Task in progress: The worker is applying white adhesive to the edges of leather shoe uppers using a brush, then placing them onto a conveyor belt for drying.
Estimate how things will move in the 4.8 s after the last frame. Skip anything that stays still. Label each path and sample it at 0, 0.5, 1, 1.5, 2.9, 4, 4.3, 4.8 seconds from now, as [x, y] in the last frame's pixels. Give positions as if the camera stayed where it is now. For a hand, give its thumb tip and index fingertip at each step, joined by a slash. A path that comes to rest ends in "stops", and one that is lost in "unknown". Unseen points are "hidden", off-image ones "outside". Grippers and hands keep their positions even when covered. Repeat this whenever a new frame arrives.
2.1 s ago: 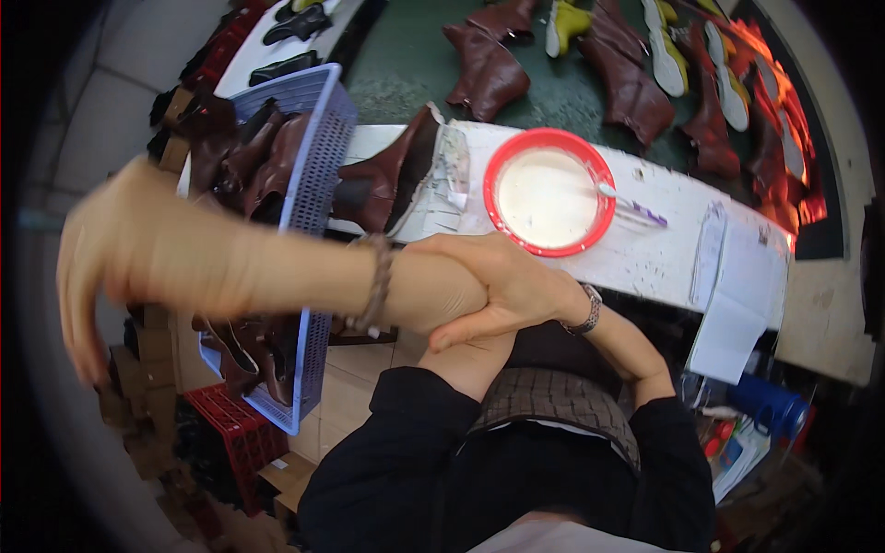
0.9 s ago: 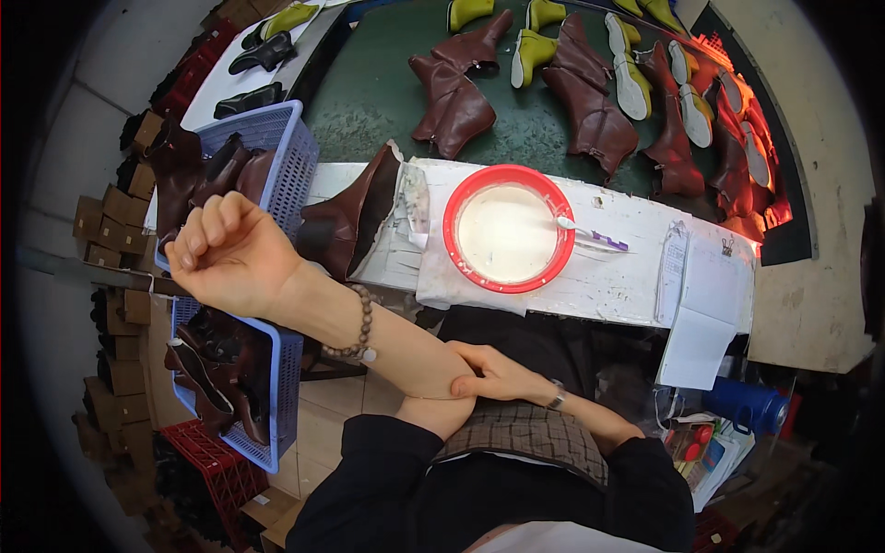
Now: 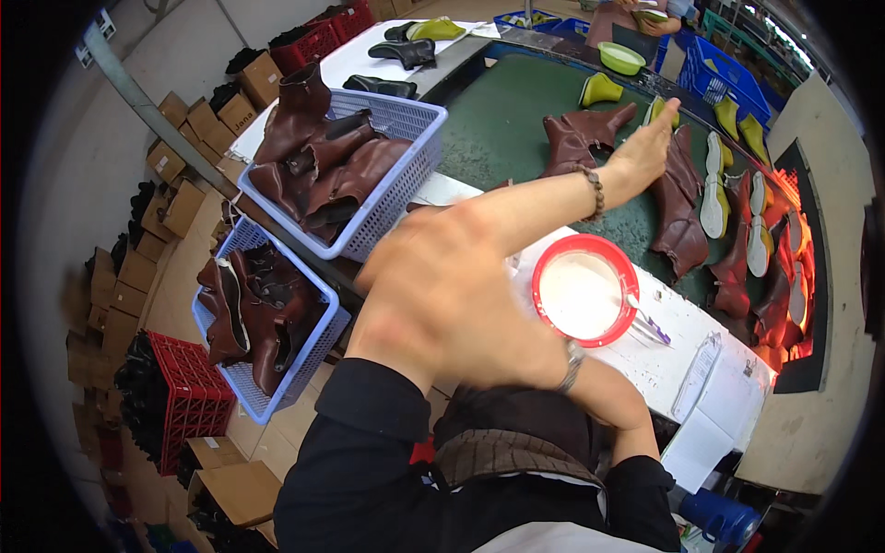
white and purple toothbrush: [647, 321] [647, 321] [645, 295] [634, 306] [631, 303] [641, 290] [654, 270] [602, 322]
brown leather boot upper: [475, 230] [475, 230] [473, 211] [526, 301] [476, 229] [575, 238] [597, 234] [594, 199]
left hand: [653, 164]/[664, 139] [561, 157]/[556, 129] [456, 198]/[457, 168] [522, 292]/[515, 287] [443, 287]/[444, 210] [516, 293]/[511, 237] [528, 284]/[529, 240] [538, 245]/[534, 216]
right hand: [396, 352]/[398, 293] [656, 289]/[662, 270] [646, 321]/[649, 309] [637, 315]/[642, 311] [631, 309]/[637, 304] [632, 300]/[640, 284] [645, 288]/[653, 275] [597, 338]/[602, 325]

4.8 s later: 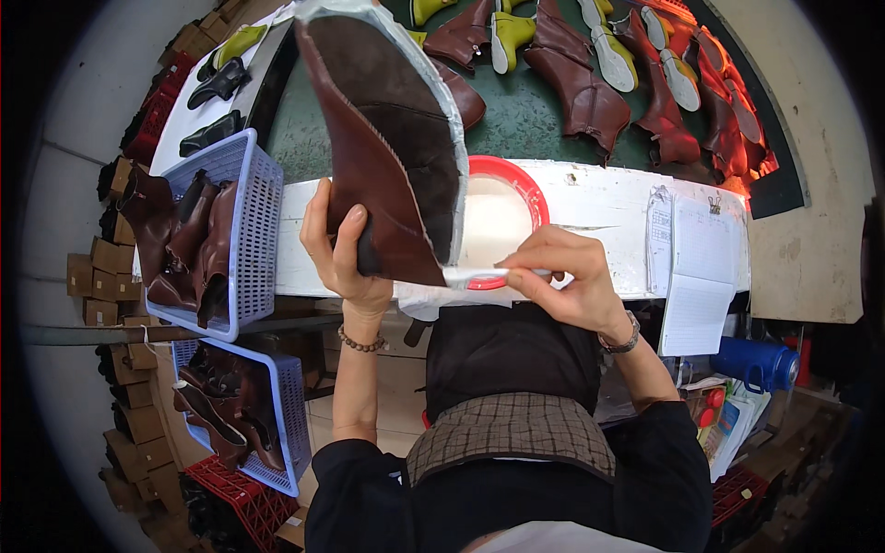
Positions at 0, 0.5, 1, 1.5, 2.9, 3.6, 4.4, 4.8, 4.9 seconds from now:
white and purple toothbrush: [498, 274] [522, 198] [528, 203] [475, 204] [599, 167] [582, 158] [538, 181] [526, 218] [530, 211]
brown leather boot upper: [387, 152] [358, 253] [388, 270] [473, 294] [370, 35] stops
brown leather boot upper: [210, 420] [210, 420] [210, 420] [210, 420] [210, 420] [214, 414] [336, 237] [337, 253] [331, 255]
left hand: [391, 220]/[355, 203] [315, 308]/[293, 264] [307, 307]/[314, 264] [399, 324]/[411, 280] [320, 80]/[322, 57] [217, 409]/[202, 406] [318, 257]/[307, 236] [343, 246]/[318, 206] [328, 244]/[311, 207]
right hand: [513, 280]/[510, 265] [545, 202]/[546, 195] [539, 207]/[535, 196] [498, 196]/[487, 184] [599, 184]/[593, 181] [588, 180]/[581, 177] [564, 189]/[559, 173] [539, 221]/[543, 218] [549, 221]/[551, 216]

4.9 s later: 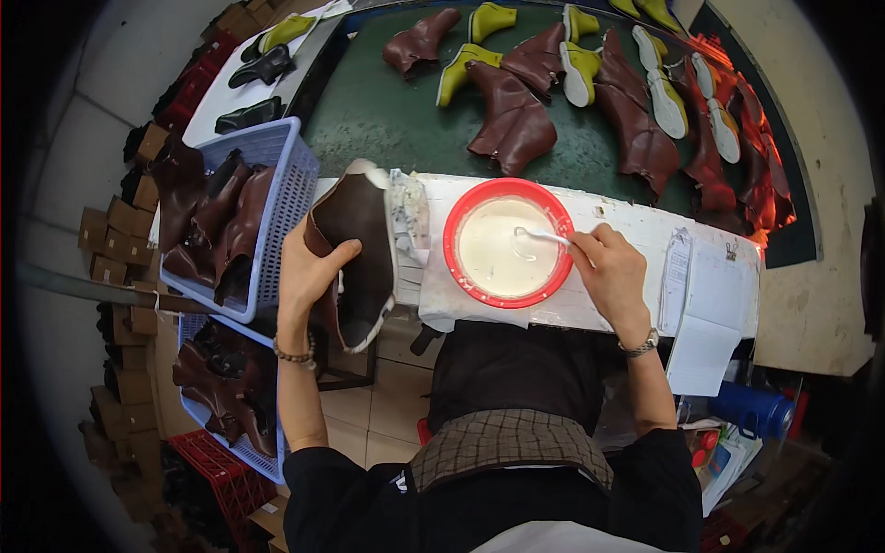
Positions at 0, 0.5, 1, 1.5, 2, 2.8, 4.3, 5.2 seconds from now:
white and purple toothbrush: [556, 238] [531, 238] [530, 231] [563, 233] [521, 248] [518, 271] [514, 220] [472, 241]
brown leather boot upper: [355, 256] [424, 312] [390, 247] [366, 246] [418, 238] [406, 181] [435, 300] [486, 332]
left hand: [355, 244]/[342, 206] [435, 306]/[444, 267] [390, 228]/[372, 192] [370, 309]/[343, 235] [401, 311]/[380, 245] [417, 258]/[364, 202] [338, 364]/[395, 288] [397, 375]/[473, 324]
right hand: [573, 250]/[576, 245] [549, 247]/[544, 231] [544, 248]/[545, 231] [574, 239]/[578, 232] [536, 253]/[537, 241] [538, 273]/[539, 257] [542, 224]/[543, 211] [499, 234]/[495, 218]

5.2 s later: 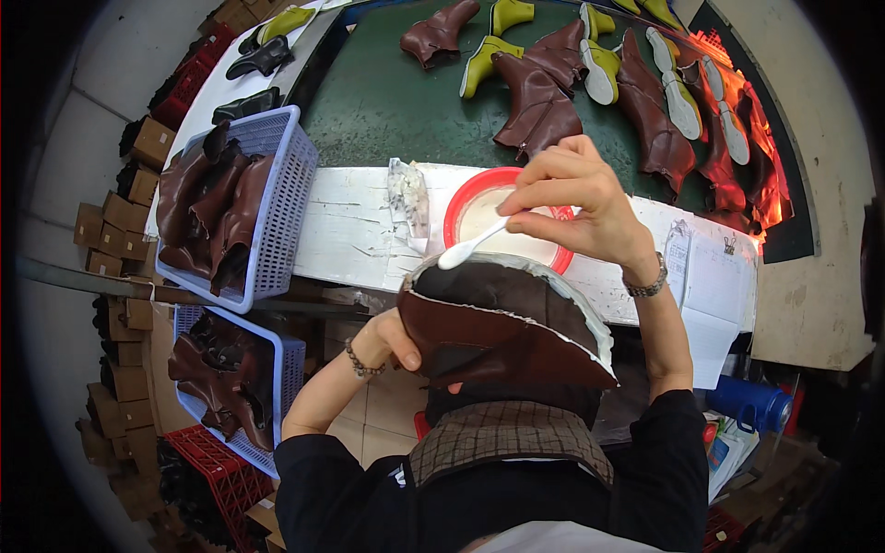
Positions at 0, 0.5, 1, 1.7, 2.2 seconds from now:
white and purple toothbrush: [491, 231] [618, 171] [624, 197] [599, 190] [603, 189]
brown leather boot upper: [498, 325] [398, 205] [440, 100] [451, 106] [451, 106]
left hand: [410, 368]/[486, 317] [382, 270]/[390, 201] [447, 104]/[416, 67] [261, 466]/[182, 444] [227, 358]/[179, 316]
right hand: [518, 225]/[515, 208] [614, 192]/[608, 188] [626, 215]/[622, 213] [600, 208]/[601, 203] [601, 207]/[603, 203]

